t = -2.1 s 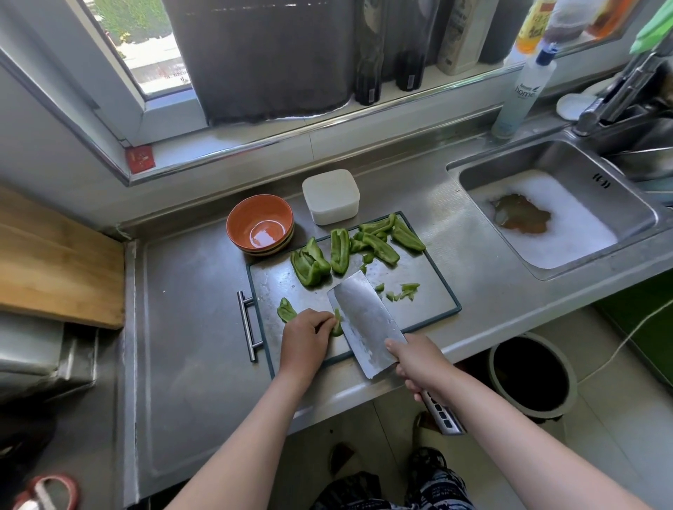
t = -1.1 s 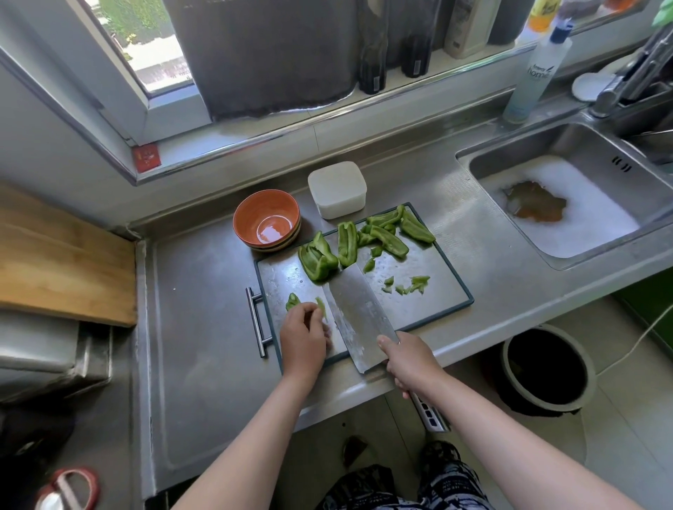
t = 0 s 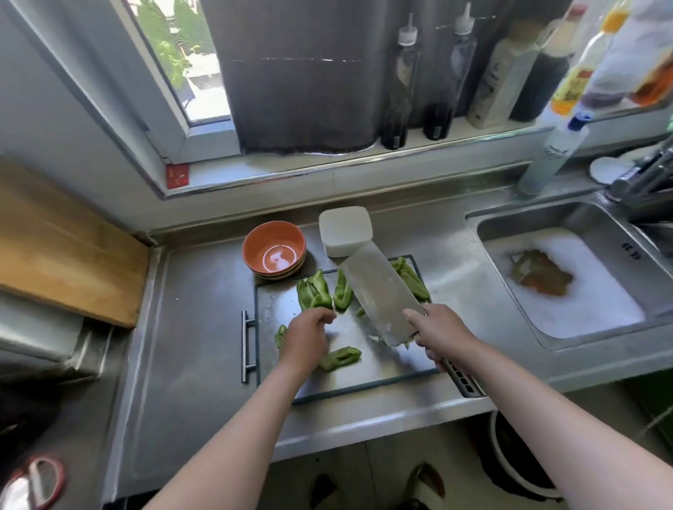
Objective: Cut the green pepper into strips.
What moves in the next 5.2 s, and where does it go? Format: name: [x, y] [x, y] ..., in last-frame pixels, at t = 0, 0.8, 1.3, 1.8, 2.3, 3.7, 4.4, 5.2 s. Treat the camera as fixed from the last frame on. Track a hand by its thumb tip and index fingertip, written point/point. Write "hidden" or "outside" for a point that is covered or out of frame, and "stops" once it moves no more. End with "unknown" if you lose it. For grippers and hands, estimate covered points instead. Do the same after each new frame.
steel cleaver: [391, 307] [332, 318] [354, 306] [331, 295] [315, 302] [322, 354] [319, 345] [358, 295]
dark green pepper piece: [341, 359] [341, 359] [337, 354] [284, 311] [278, 307] stops
narrow green pepper piece: [281, 338] [281, 338] [281, 338] [281, 338] [263, 370] hidden [293, 351] [292, 356]
left hand: [317, 322]/[334, 316] [274, 341]/[282, 336] [323, 353]/[324, 342] [270, 304]/[275, 302] [289, 360]/[292, 349] [298, 366]/[303, 353] [289, 370]/[300, 355] [304, 330]/[307, 330]
right hand: [408, 311]/[412, 324] [348, 322]/[351, 338] [370, 311]/[381, 331] [347, 305]/[356, 321] [332, 311]/[341, 327] [343, 367]/[336, 359] [334, 346]/[338, 361] [373, 306]/[376, 323]

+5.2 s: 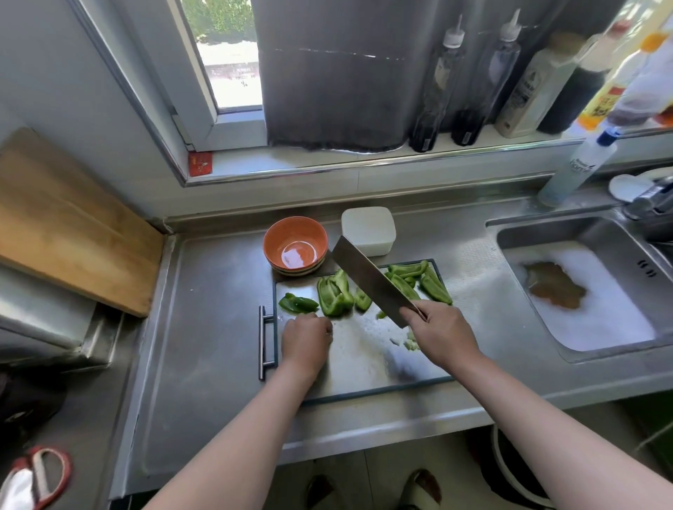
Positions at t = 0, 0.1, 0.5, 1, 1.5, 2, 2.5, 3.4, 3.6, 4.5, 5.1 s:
steel cleaver: [389, 297] [400, 293] [438, 293] [453, 303] [461, 307] [479, 315] [464, 304] [475, 378] [473, 387] [598, 440] outside
bunch of small pepper scraps: [408, 341] [408, 341] [408, 341] [408, 341] [408, 341] [408, 341] [408, 341] [423, 345] [427, 345] hidden hidden
left hand: [327, 329]/[328, 329] [333, 328]/[335, 330] [389, 318]/[392, 313] [392, 329]/[395, 321] [374, 325]/[386, 315] [397, 328]/[403, 325] [387, 309]/[384, 312] [408, 348]/[410, 333] [418, 341]/[418, 320] [602, 392]/[606, 361] outside
right hand: [405, 309]/[407, 326] [418, 305]/[420, 322] [456, 305]/[453, 319] [473, 319]/[472, 336] [480, 325]/[478, 344] [496, 334]/[498, 353] [480, 320]/[479, 338] [496, 393]/[490, 413] [492, 403]/[481, 415] [613, 454]/[593, 462] outside

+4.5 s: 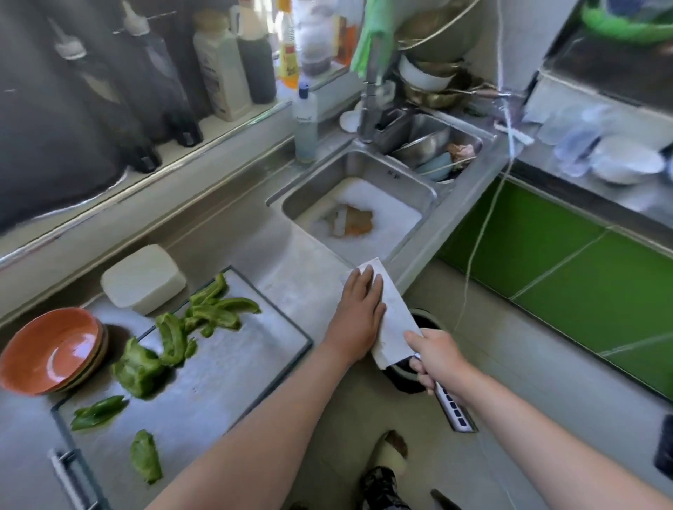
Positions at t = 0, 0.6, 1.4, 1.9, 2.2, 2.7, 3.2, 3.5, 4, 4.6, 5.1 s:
steel cleaver: [397, 331] [526, 322] [522, 304] [363, 286] [236, 354] [190, 403] [190, 401] [185, 392] [189, 383] [170, 352] [158, 359]
narrow green pepper piece: [145, 456] [145, 456] [145, 456] [145, 456] [150, 459] [159, 464] [177, 457] [171, 442] [170, 432] [139, 427] [112, 425]
left hand: [380, 297]/[374, 270] [494, 300]/[498, 281] [465, 294]/[468, 295] [303, 305]/[309, 301] [143, 404]/[161, 390] [158, 467]/[148, 449] [176, 459]/[173, 452] [177, 445]/[176, 437] [170, 436]/[166, 440] [131, 437]/[133, 431] [92, 413]/[93, 405]
right hand: [408, 335]/[403, 350] [542, 330]/[535, 343] [539, 315]/[548, 323] [379, 294]/[386, 308] [252, 355]/[267, 366] [206, 398]/[222, 403] [207, 392]/[222, 401] [205, 385]/[223, 395] [210, 378]/[226, 389] [191, 351]/[204, 362] [182, 360]/[194, 373]

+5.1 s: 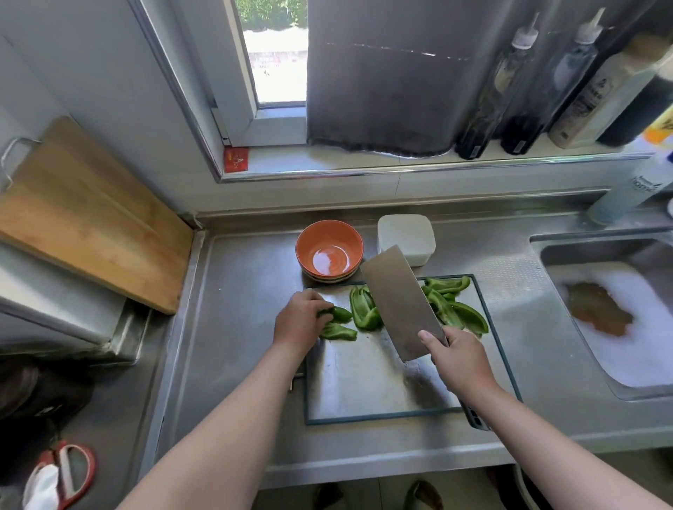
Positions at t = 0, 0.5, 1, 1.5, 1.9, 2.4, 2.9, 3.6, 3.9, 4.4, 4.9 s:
steel cleaver: [408, 318] [403, 313] [472, 305] outside outside outside [501, 306] [438, 285] [432, 299] [407, 335] [438, 327]
large green pepper section: [365, 307] [365, 307] [365, 307] [365, 307] [365, 307] [365, 307] [371, 315] [381, 326] [386, 342] [387, 349] [392, 351]
left hand: [331, 313]/[332, 307] [329, 308]/[329, 310] [408, 330]/[407, 330] outside outside outside/[667, 408] [385, 301]/[398, 286] [376, 310]/[372, 294] [373, 325]/[368, 315] [388, 364]/[384, 359] [373, 359]/[394, 325]
right hand: [424, 332]/[429, 352] [419, 330]/[425, 350] [488, 322]/[498, 349] outside outside outside [514, 322]/[524, 344] [455, 296]/[461, 314] [451, 308]/[457, 329] [427, 339]/[429, 355] [459, 336]/[460, 352]

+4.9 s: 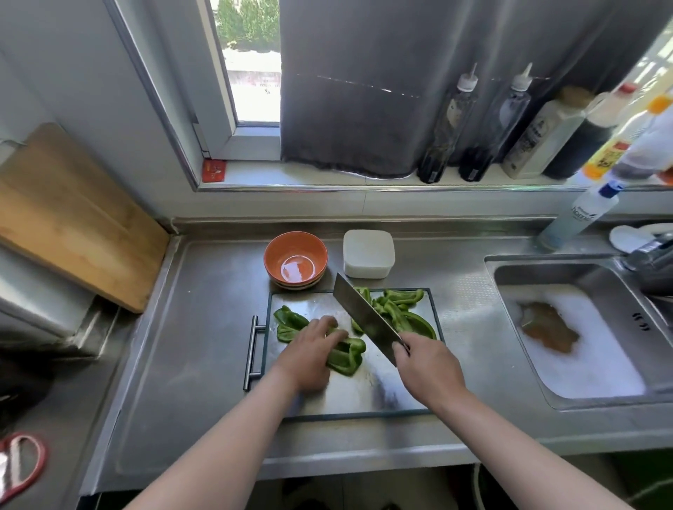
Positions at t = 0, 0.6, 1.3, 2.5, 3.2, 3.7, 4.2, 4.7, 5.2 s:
steel cleaver: [382, 331] [371, 346] [364, 334] [361, 337] [375, 324] [380, 314] [391, 307] stops
large green pepper section: [345, 354] [344, 364] [354, 344] [353, 347] [352, 365] stops
left hand: [325, 361]/[347, 330] [306, 397]/[332, 368] [330, 366]/[349, 348] [331, 357]/[349, 343] [343, 348]/[347, 339] [351, 361]/[350, 361] [335, 355]/[347, 348] [362, 341]/[358, 346] [324, 315]/[332, 302]
right hand: [399, 340]/[399, 354] [389, 355]/[390, 369] [385, 347]/[377, 342] [392, 346]/[386, 352] [390, 331]/[395, 345] [396, 323]/[398, 338] [408, 318]/[407, 334] stops

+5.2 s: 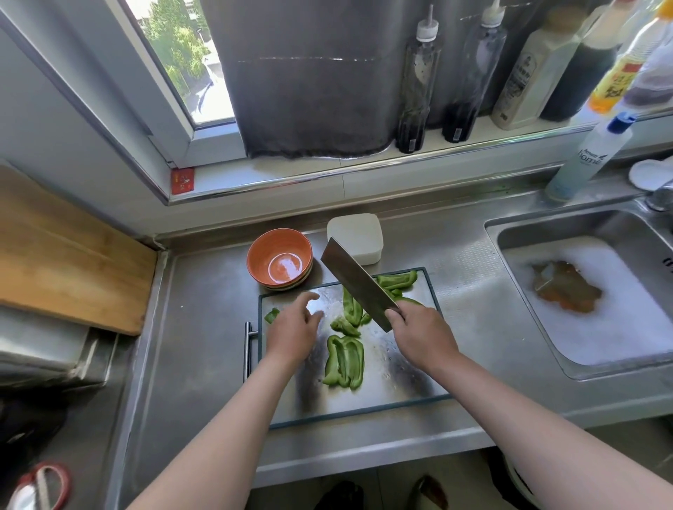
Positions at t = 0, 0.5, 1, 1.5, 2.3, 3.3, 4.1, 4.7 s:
steel cleaver: [373, 298] [361, 313] [356, 346] [359, 369] [359, 367] [331, 361] [324, 374] [327, 372]
large green pepper section: [344, 362] [343, 363] [333, 369] [340, 373] [344, 376] [314, 389] [310, 381] [309, 379]
left hand: [312, 314]/[318, 300] [321, 362]/[338, 345] [320, 387]/[328, 374] [319, 401]/[334, 377] [327, 389]/[342, 373] [306, 403]/[304, 402] [318, 397]/[314, 390] [317, 396]/[317, 376]
right hand: [392, 308]/[393, 323] [380, 321]/[385, 340] [374, 349]/[383, 366] [378, 368]/[385, 376] [389, 371]/[388, 375] [354, 359]/[361, 367] [369, 386]/[356, 389] [360, 380]/[358, 386]

